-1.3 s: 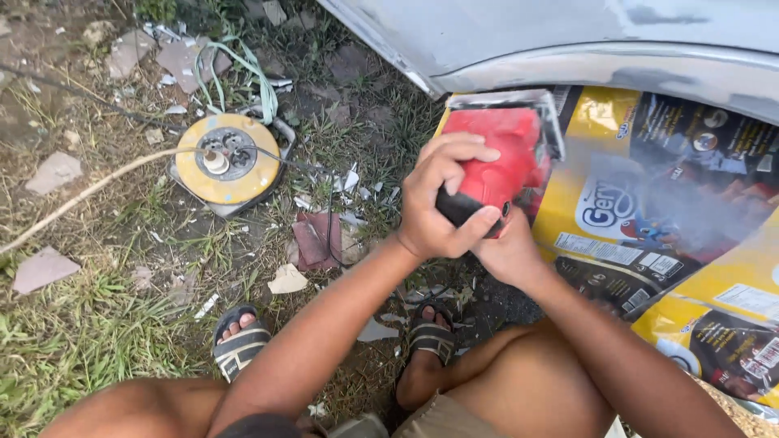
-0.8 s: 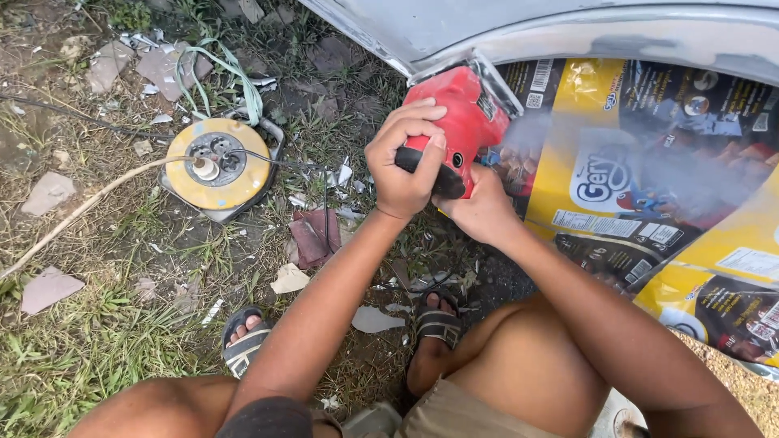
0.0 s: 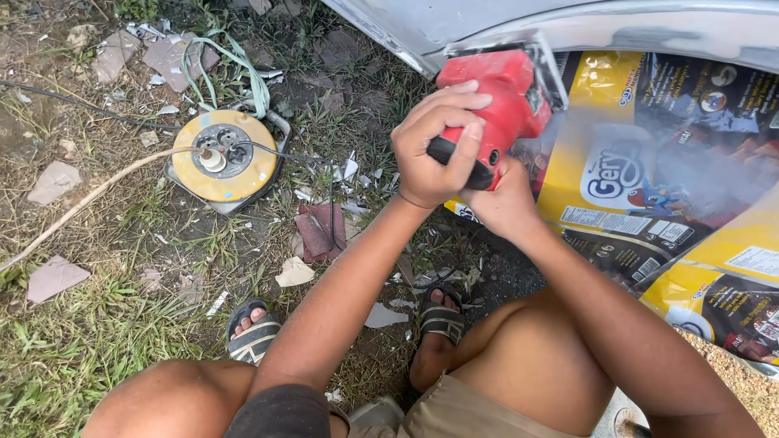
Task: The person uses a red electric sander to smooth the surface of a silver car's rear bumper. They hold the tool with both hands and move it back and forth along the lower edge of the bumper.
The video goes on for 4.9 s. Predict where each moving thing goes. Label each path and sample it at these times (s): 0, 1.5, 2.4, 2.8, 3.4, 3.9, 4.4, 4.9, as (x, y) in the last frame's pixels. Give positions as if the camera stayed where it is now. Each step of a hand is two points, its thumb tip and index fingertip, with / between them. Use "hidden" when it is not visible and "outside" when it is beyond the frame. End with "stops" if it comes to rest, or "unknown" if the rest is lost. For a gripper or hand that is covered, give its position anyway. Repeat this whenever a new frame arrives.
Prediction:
red electric sander: (502, 107) (481, 106) (483, 99) (456, 91) (439, 96) (540, 91) (489, 106) (449, 106)
left hand: (477, 121)/(483, 128) (448, 118)/(457, 126) (441, 105)/(453, 114) (409, 95)/(425, 105) (388, 103)/(403, 106) (527, 130)/(523, 132) (451, 134)/(458, 132) (400, 124)/(413, 128)
right hand: (458, 185)/(459, 174) (456, 186)/(455, 179) (453, 182)/(455, 172) (433, 173)/(434, 164) (421, 170)/(423, 166) (510, 195)/(499, 168) (484, 187)/(481, 175) (457, 182)/(450, 175)

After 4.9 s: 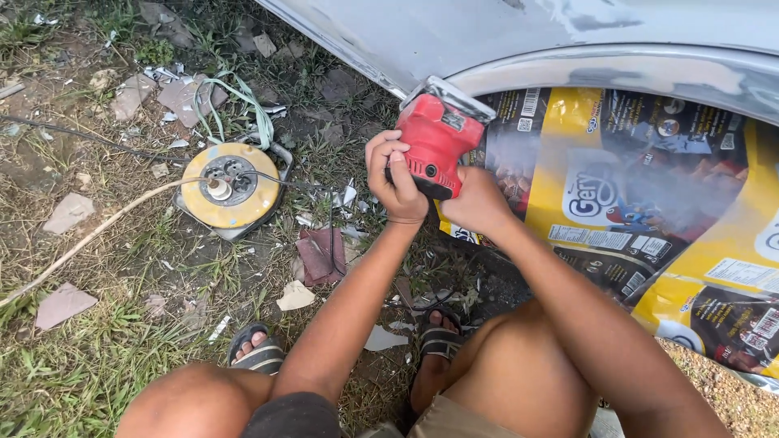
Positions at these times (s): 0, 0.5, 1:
red electric sander: (438, 136) (567, 110) (441, 113)
left hand: (394, 153)/(406, 157) (565, 137)/(565, 136) (381, 117)/(401, 128)
right hand: (450, 205)/(443, 199) (484, 207)/(487, 200) (428, 199)/(425, 188)

